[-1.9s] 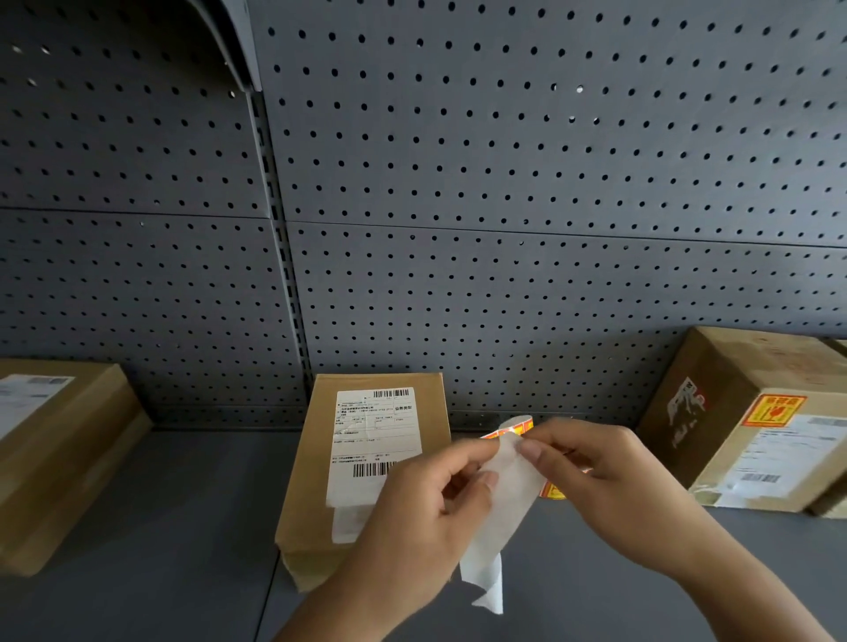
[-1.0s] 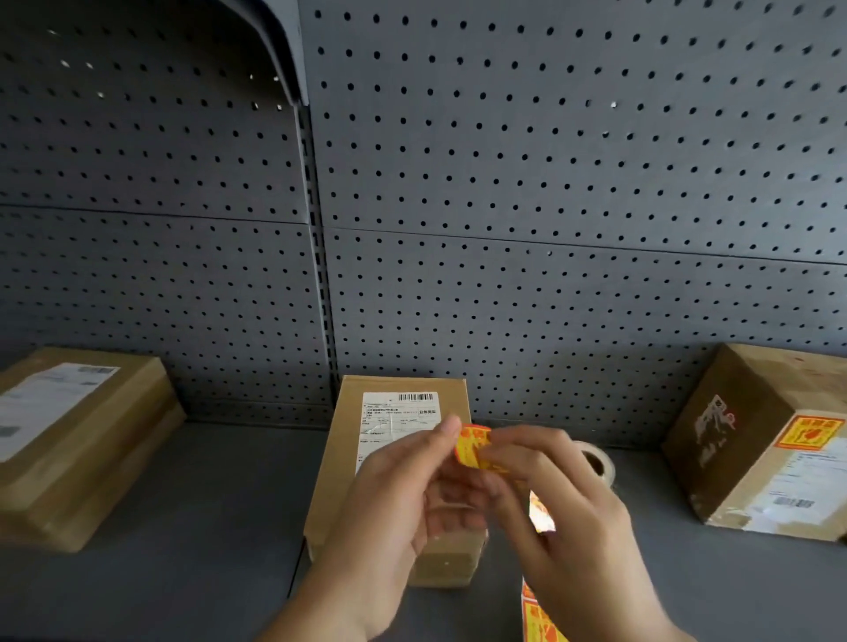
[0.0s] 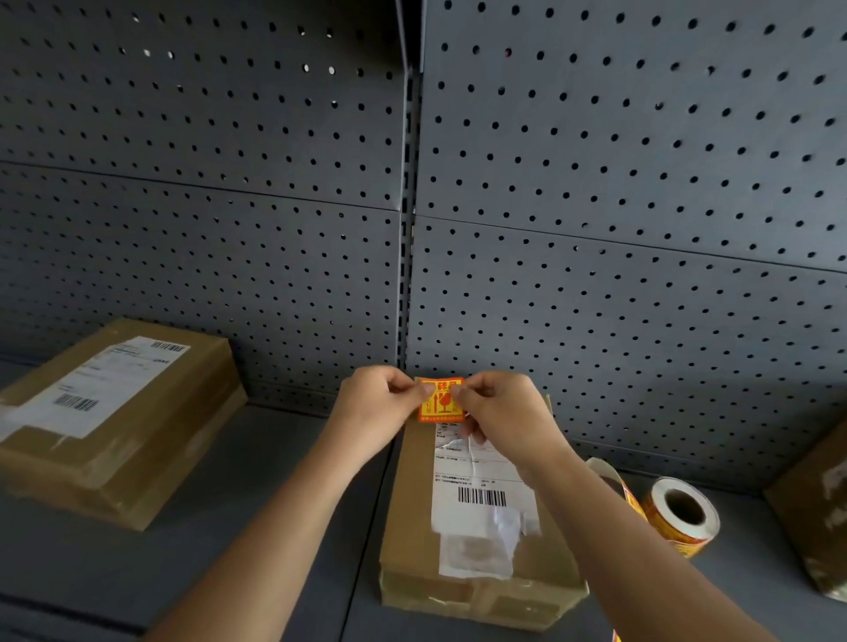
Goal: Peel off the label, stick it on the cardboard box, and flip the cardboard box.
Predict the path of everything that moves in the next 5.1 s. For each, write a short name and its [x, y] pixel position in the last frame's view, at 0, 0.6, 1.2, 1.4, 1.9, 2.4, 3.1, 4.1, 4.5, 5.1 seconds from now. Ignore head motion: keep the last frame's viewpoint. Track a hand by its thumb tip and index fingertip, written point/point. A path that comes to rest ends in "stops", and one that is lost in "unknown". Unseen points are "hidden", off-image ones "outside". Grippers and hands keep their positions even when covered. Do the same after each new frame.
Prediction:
cardboard box with red MAKEUP print: [476, 510] [476, 510] [476, 510] [476, 510] [476, 510] [476, 510] [476, 510] [501, 468] [503, 483] [497, 491]
yellow and red fragile sticker: [441, 400] [433, 397] [432, 398] [433, 399] [433, 399] [435, 399] [435, 399] [443, 373] [428, 473] [421, 492]
left hand: [432, 382]/[424, 393] [426, 378]/[419, 395] [425, 381]/[413, 398] [426, 381]/[415, 396] [415, 378]/[410, 387] [413, 380]/[410, 388] [422, 387]/[413, 398] [443, 506]/[413, 423] [437, 556]/[407, 473] outside/[459, 552]
right hand: [457, 386]/[451, 403] [447, 384]/[451, 379] [450, 383]/[454, 376] [450, 385]/[454, 381] [448, 382]/[463, 366] [458, 381]/[458, 379] [465, 382]/[460, 380] [544, 506]/[578, 439] [527, 582]/[576, 490] [599, 445]/[571, 422]

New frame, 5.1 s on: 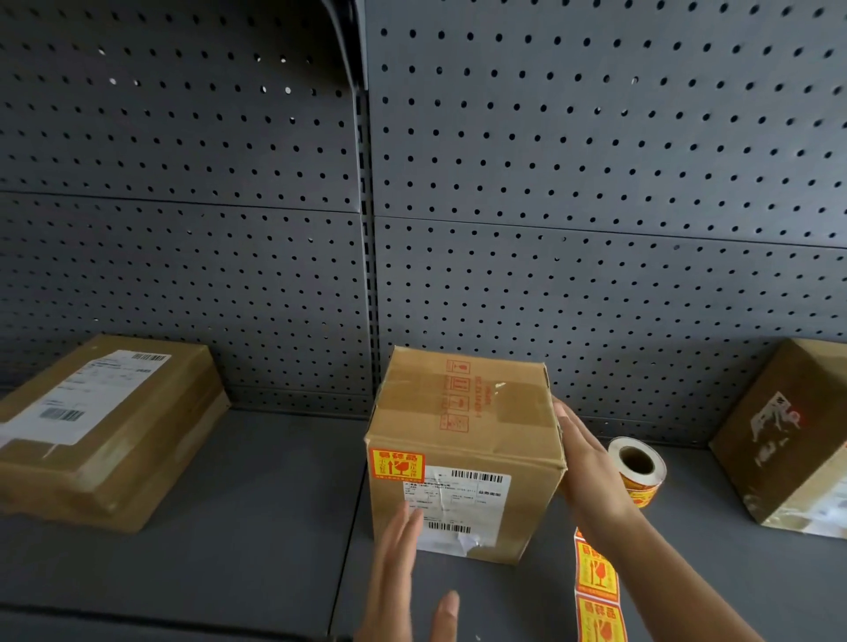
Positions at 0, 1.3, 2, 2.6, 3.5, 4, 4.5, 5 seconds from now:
cardboard box with red MAKEUP print: [463, 453] [451, 442] [455, 432] [451, 479] [462, 478] stops
roll of yellow fragile labels with trailing backing strip: [633, 473] [633, 473] [633, 473] [633, 473] [611, 487] [597, 486] [609, 490] [615, 493]
yellow and red fragile sticker: hidden hidden hidden [600, 628] [583, 590] [611, 487] [614, 472] [634, 470]
left hand: [462, 595]/[430, 506] [460, 597]/[429, 508] [396, 486]/[384, 430] [390, 440]/[404, 446] [424, 447]/[423, 419] [580, 477]/[566, 436] [576, 464]/[566, 417] [563, 445]/[597, 424]
right hand: [550, 406]/[526, 390] [523, 393]/[502, 378] [511, 502]/[518, 439] [532, 456]/[516, 455] [593, 549]/[596, 493] [629, 438]/[607, 424] [607, 467]/[596, 438] [631, 457]/[614, 428]

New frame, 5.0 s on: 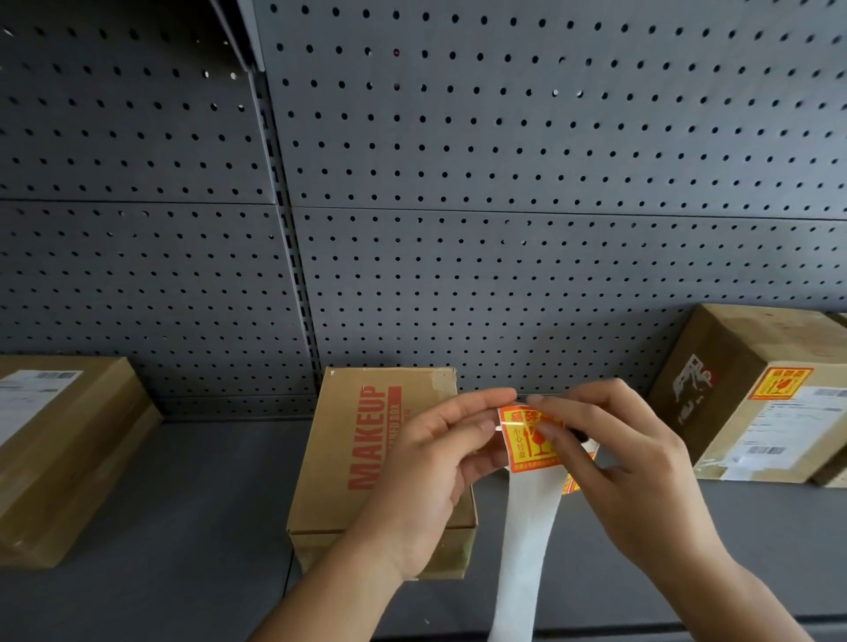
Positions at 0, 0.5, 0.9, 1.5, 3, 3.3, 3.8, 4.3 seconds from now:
roll of yellow fragile labels with trailing backing strip: [543, 463] [545, 458] [545, 463] [554, 474] [555, 478] [550, 466] [566, 447] [566, 447]
yellow and red fragile sticker: [531, 438] [527, 431] [521, 434] [535, 438] [547, 426] [556, 388] [512, 361] [338, 379]
left hand: [487, 423]/[517, 398] [494, 423]/[515, 388] [503, 415]/[518, 406] [514, 412]/[526, 412] [513, 403]/[522, 408] [513, 415]/[522, 417] [475, 422]/[496, 414] [341, 377]/[348, 385]
right hand: [549, 427]/[534, 401] [546, 431]/[536, 388] [538, 431]/[529, 412] [559, 425]/[544, 399] [565, 406]/[555, 399] [612, 395]/[595, 380] [544, 337]/[541, 330] [375, 371]/[380, 354]

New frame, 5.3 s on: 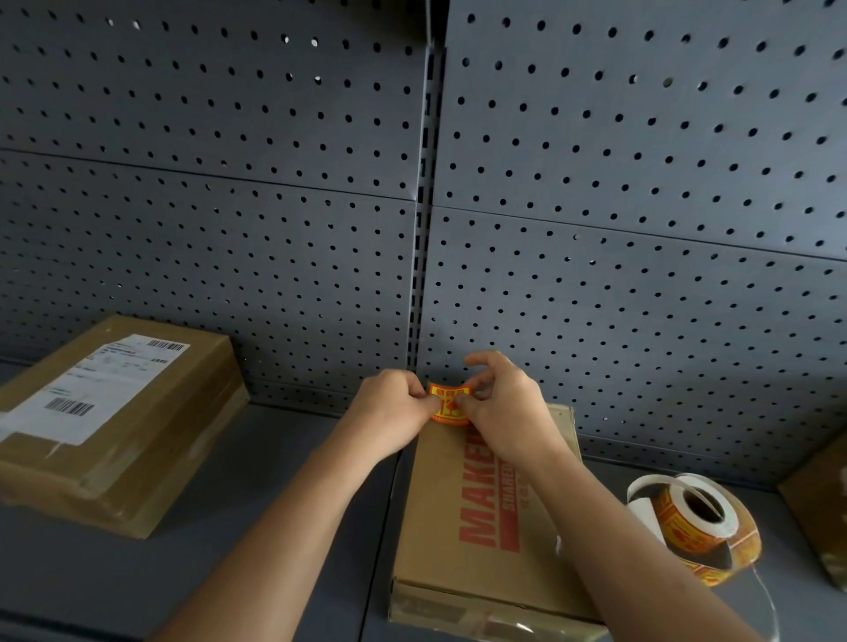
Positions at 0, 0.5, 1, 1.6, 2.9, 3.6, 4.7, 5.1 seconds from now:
cardboard box with red MAKEUP print: [492, 523] [492, 523] [492, 523] [492, 523] [497, 516] [619, 481] outside outside
yellow and red fragile sticker: [450, 404] [449, 404] [452, 404] [448, 404] [449, 408] [581, 362] outside outside
left hand: [439, 394]/[423, 413] [439, 396]/[422, 412] [439, 393]/[419, 409] [432, 380]/[434, 397] [434, 465]/[439, 461] [563, 535]/[530, 428] outside outside
right hand: [463, 390]/[467, 355] [464, 391]/[466, 357] [464, 392]/[474, 358] [470, 383]/[470, 385] [563, 448]/[585, 416] [728, 546]/[736, 469] unknown

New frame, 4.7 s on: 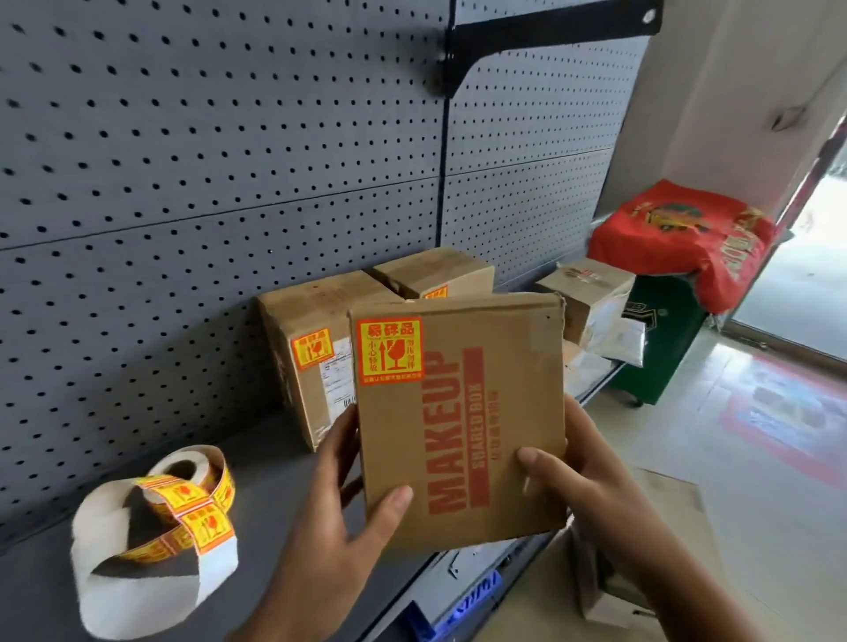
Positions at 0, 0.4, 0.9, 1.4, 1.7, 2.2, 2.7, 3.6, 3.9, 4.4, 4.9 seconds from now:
cardboard box with red MAKEUP print: [461, 421] [507, 384] [506, 354] [471, 366] [463, 366] [456, 364] [449, 362] [449, 362] hidden hidden hidden
yellow and red fragile sticker: [389, 349] [465, 305] [487, 294] [489, 356] [486, 365] [475, 357] [481, 355] hidden hidden hidden hidden
left hand: [411, 498]/[353, 413] [484, 411]/[432, 350] [513, 378]/[449, 333] [506, 406]/[461, 362] [503, 405]/[447, 369] [491, 400]/[441, 367] [484, 408]/[454, 397] [292, 626]/[239, 632] outside unknown
right hand: [519, 451]/[526, 380] [566, 386]/[564, 336] [563, 343]/[558, 297] [543, 372]/[532, 336] [533, 375]/[524, 340] [528, 372]/[520, 337] [550, 389]/[540, 381] [359, 508]/[338, 504] [257, 637]/[223, 640] outside outside

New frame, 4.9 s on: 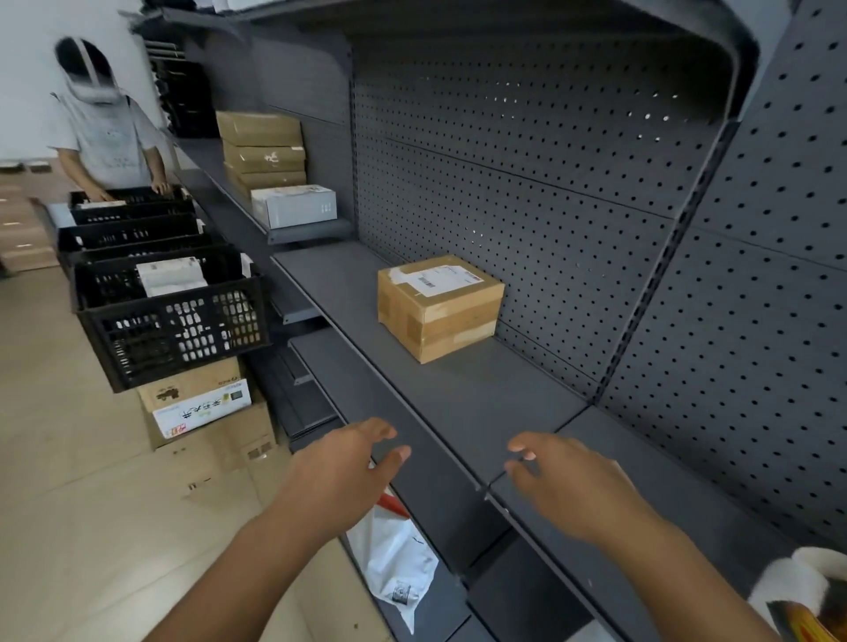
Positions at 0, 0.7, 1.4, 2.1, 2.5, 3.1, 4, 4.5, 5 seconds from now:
taped cardboard box with torn white shipping label: [441, 307] [441, 307] [434, 309] [577, 394] [653, 464] [643, 465] stops
roll of yellow fragile labels with trailing backing strip: [807, 602] [807, 602] [807, 602] [807, 602] [807, 602] [807, 602] [843, 614] [844, 603] outside
left hand: [408, 442]/[397, 425] [390, 310]/[385, 313] [394, 263]/[397, 275] [532, 334]/[543, 329] [632, 412]/[625, 396] [704, 476]/[717, 452] [843, 526]/[840, 487] [828, 514]/[834, 468] [826, 549]/outside
right hand: [511, 455]/[507, 439] [461, 334]/[469, 329] [438, 295]/[444, 309] [614, 396]/[624, 395] [729, 484]/[734, 480] outside outside outside outside

